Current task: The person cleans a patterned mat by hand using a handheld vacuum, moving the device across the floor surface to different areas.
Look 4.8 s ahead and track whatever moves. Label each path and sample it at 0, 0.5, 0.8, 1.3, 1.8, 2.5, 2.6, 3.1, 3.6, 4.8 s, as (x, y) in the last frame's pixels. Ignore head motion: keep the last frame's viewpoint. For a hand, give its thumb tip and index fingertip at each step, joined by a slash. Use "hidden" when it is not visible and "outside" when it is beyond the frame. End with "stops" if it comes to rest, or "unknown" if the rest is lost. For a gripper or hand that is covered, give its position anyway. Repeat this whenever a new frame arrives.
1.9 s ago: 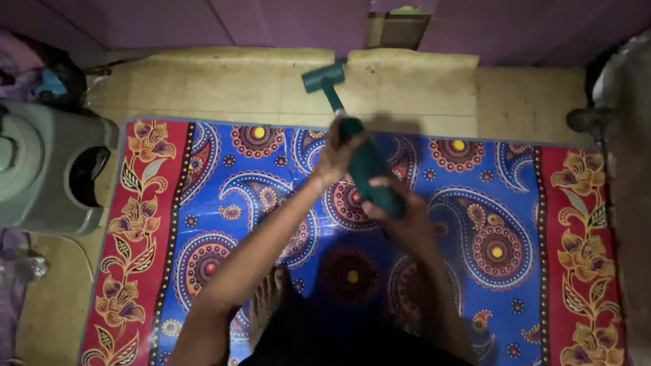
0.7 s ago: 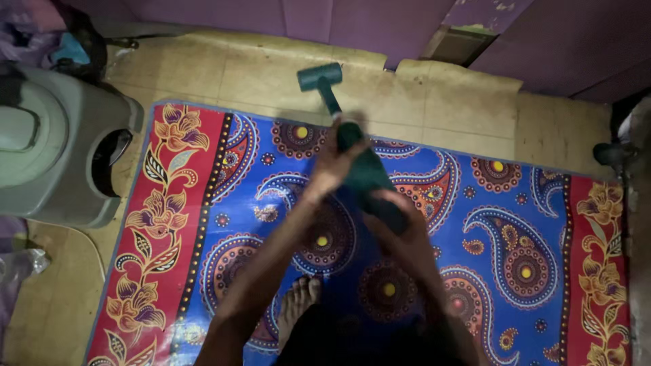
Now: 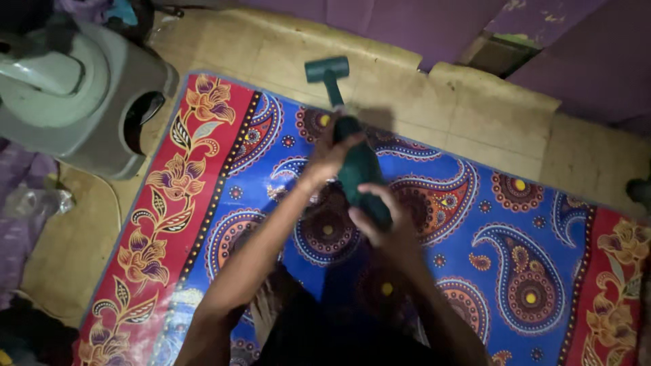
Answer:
dark green handheld vacuum: (356, 161) (368, 196) (349, 151) (339, 175) (297, 142) (242, 111) (272, 119) (282, 184) (374, 207) (337, 174)
left hand: (362, 138)/(340, 110) (371, 178)/(348, 148) (351, 129)/(326, 103) (338, 153)/(322, 136) (293, 117)/(276, 104) (235, 83)/(221, 74) (266, 95)/(246, 87) (270, 158)/(253, 148) (360, 184)/(337, 168) (328, 159)/(294, 141)
right hand: (354, 216)/(362, 191) (382, 265)/(388, 237) (354, 201)/(360, 179) (357, 242)/(356, 209) (323, 190)/(321, 165) (259, 150)/(255, 126) (305, 167)/(300, 137) (303, 244)/(297, 210) (421, 270)/(409, 235) (380, 221)/(366, 193)

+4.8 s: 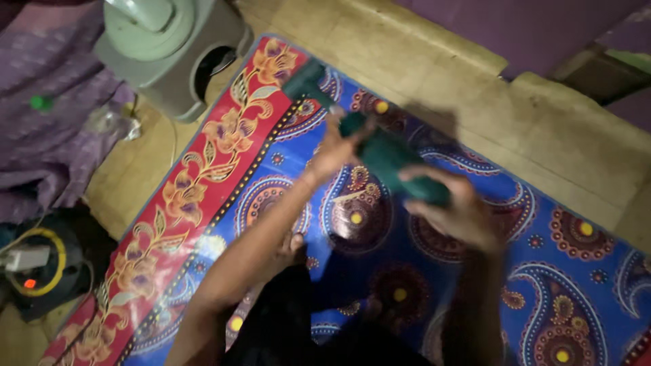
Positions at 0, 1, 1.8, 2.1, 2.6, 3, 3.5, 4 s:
dark green handheld vacuum: (379, 153) (314, 145) (304, 186) (375, 247) (399, 258) (370, 274) (381, 287) (362, 277)
left hand: (375, 135)/(347, 110) (308, 119)/(295, 111) (290, 162)/(274, 157) (354, 228)/(351, 227) (394, 228)/(385, 213) (383, 220)/(376, 196) (381, 247)/(377, 227) (369, 240)/(355, 209)
right hand: (409, 212)/(403, 179) (334, 200)/(327, 170) (339, 243)/(335, 214) (426, 332)/(414, 286) (415, 340)/(422, 306) outside/(386, 329) outside/(405, 352) (357, 364)/(371, 337)

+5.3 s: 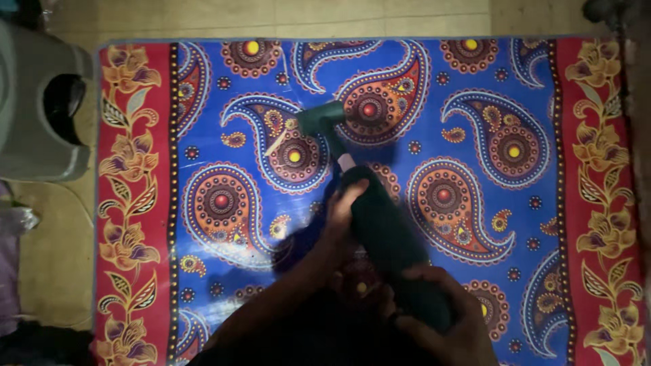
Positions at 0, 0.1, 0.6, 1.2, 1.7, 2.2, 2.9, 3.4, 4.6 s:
dark green handheld vacuum: (378, 224) (376, 220) (364, 167) (368, 101) (386, 173) (444, 207) (462, 177) (489, 167) (526, 196)
left hand: (363, 182)/(369, 181) (360, 181)/(371, 182) (359, 130)/(371, 122) (362, 70)/(380, 71) (383, 139)/(398, 134) (440, 175)/(449, 167) (457, 134)/(472, 130) (477, 128)/(497, 128) (529, 162)/(546, 157)
right hand: (403, 322)/(410, 278) (393, 322)/(397, 279) (375, 250)/(384, 207) (379, 156)/(382, 145) (373, 266)/(391, 237) (441, 314)/(464, 279) (466, 245)/(468, 237) (473, 235)/(491, 219) (490, 268)/(510, 252)

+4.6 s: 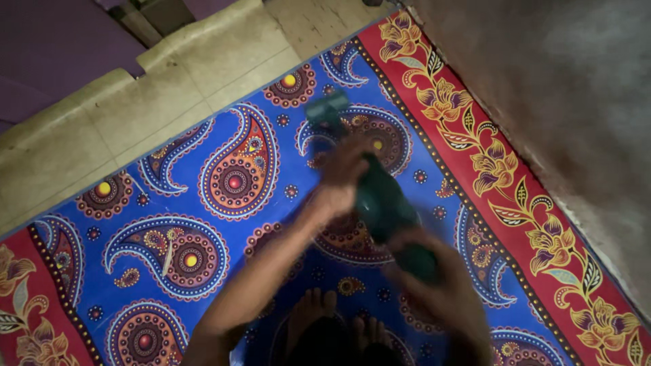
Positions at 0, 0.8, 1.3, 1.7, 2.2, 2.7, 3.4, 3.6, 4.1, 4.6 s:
dark green handheld vacuum: (379, 196) (435, 212) (393, 127) (435, 189) (423, 145) (386, 95) (364, 76) (353, 56) (345, 94) (297, 84)
left hand: (367, 166)/(375, 156) (420, 175)/(422, 166) (387, 99)/(395, 94) (429, 151)/(432, 148) (417, 106)/(421, 105) (379, 61)/(384, 57) (355, 51)/(362, 52) (340, 39)/(346, 32) (328, 70)/(334, 69) (284, 57)/(289, 52)
right hand: (389, 274)/(397, 248) (463, 297)/(472, 265) (391, 185)/(403, 168) (444, 261)/(458, 243) (431, 203)/(445, 185) (394, 146)/(405, 129) (391, 110)/(392, 90) (367, 92)/(367, 74) (368, 132)/(370, 114) (319, 128)/(319, 106)

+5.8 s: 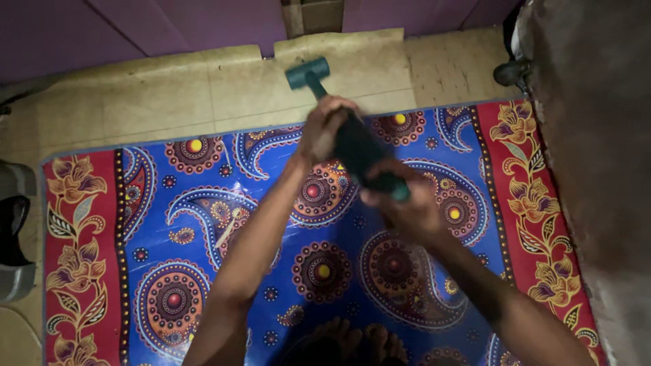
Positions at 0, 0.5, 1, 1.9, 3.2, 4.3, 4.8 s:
dark green handheld vacuum: (355, 144) (326, 173) (274, 132) (263, 129) (258, 173) (236, 165) (202, 182)
left hand: (342, 115)/(350, 103) (316, 143)/(323, 138) (271, 105)/(278, 100) (257, 101)/(266, 96) (257, 146)/(263, 139) (214, 129)/(228, 129) (193, 153)/(218, 153)
right hand: (364, 199)/(370, 178) (338, 230)/(344, 208) (287, 181)/(293, 166) (271, 168)/(276, 154) (267, 222)/(272, 202) (276, 211)/(273, 195) (202, 246)/(202, 221)

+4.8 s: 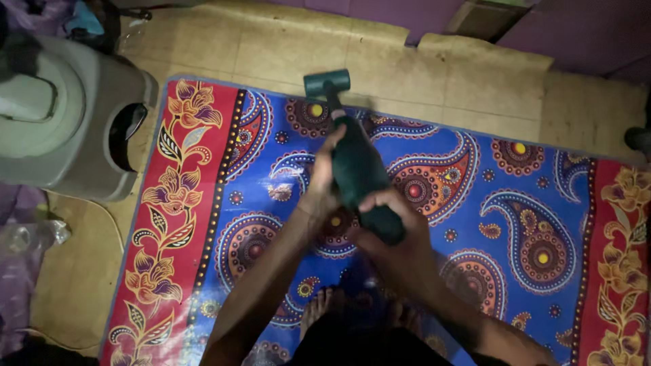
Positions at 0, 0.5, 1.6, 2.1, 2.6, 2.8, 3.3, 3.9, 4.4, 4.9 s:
dark green handheld vacuum: (355, 166) (318, 153) (305, 104) (208, 101) (287, 122) (231, 123) (284, 151) (200, 156) (256, 134) (184, 79)
left hand: (343, 131)/(362, 138) (302, 118)/(328, 129) (297, 91)/(320, 97) (193, 79)/(221, 81) (280, 90)/(303, 98) (216, 96)/(242, 100) (275, 116)/(297, 123) (185, 129)/(222, 138) (246, 104)/(272, 108) (165, 60)/(198, 63)
right hand: (352, 232)/(364, 210) (310, 215)/(322, 194) (277, 161)/(290, 145) (196, 163)/(205, 146) (267, 176)/(282, 157) (228, 183)/(236, 161) (260, 208)/(277, 190) (169, 229)/(178, 205) (231, 202)/(247, 181) (181, 141)/(184, 119)

